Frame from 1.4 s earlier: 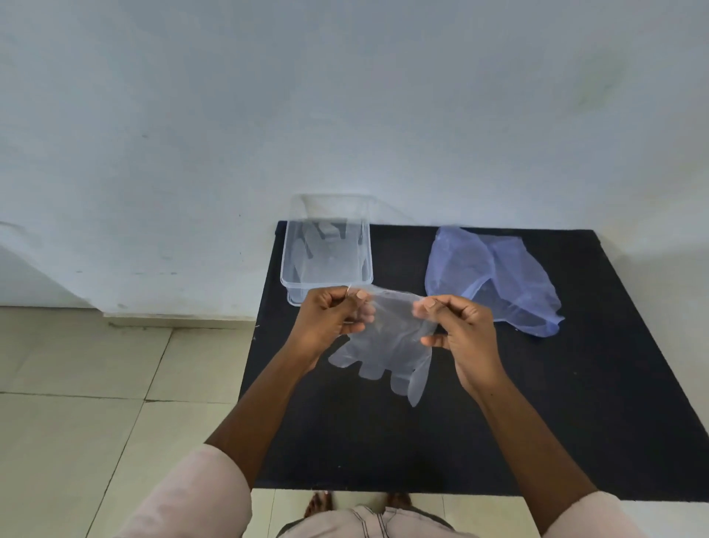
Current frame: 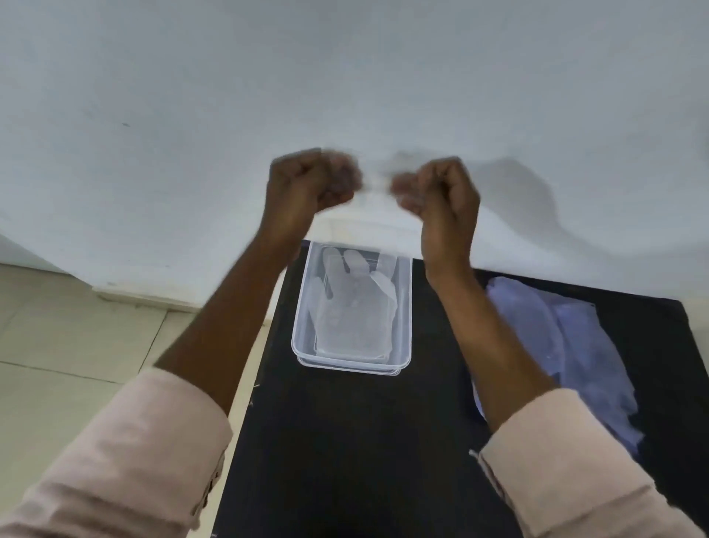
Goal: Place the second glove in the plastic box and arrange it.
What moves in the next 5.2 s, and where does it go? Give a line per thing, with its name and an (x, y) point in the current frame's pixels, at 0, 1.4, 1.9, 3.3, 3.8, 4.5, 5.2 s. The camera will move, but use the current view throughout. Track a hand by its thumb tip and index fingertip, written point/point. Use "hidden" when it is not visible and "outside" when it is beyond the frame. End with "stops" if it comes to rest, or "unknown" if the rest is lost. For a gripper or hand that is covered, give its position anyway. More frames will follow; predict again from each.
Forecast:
translucent disposable glove: (376, 181) (355, 289) (355, 297) (347, 303) (348, 302) (342, 301) (342, 304)
left hand: (337, 177)/(353, 180) (349, 321)/(354, 322) (335, 347)/(347, 331) (318, 232)/(321, 221) (328, 225)/(333, 217) (299, 224)/(304, 217) (298, 235)/(303, 227)
right hand: (419, 182)/(416, 196) (360, 322)/(365, 317) (353, 346)/(362, 336) (354, 307)/(363, 296) (332, 304)/(343, 276) (335, 288)/(337, 275) (342, 292)/(330, 274)

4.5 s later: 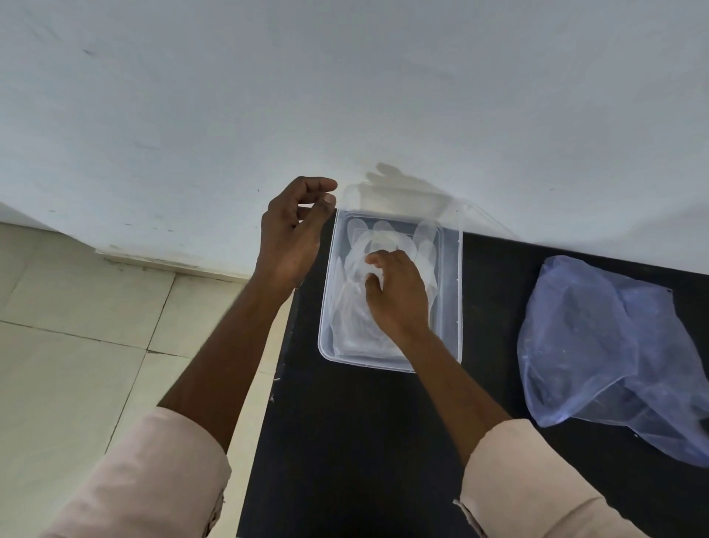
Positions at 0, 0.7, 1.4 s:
left hand: (328, 195)/(333, 185) (327, 211)/(333, 200) (402, 333)/(401, 288)
right hand: (367, 271)/(368, 254) (375, 275)/(360, 253) (395, 198)/(376, 216)

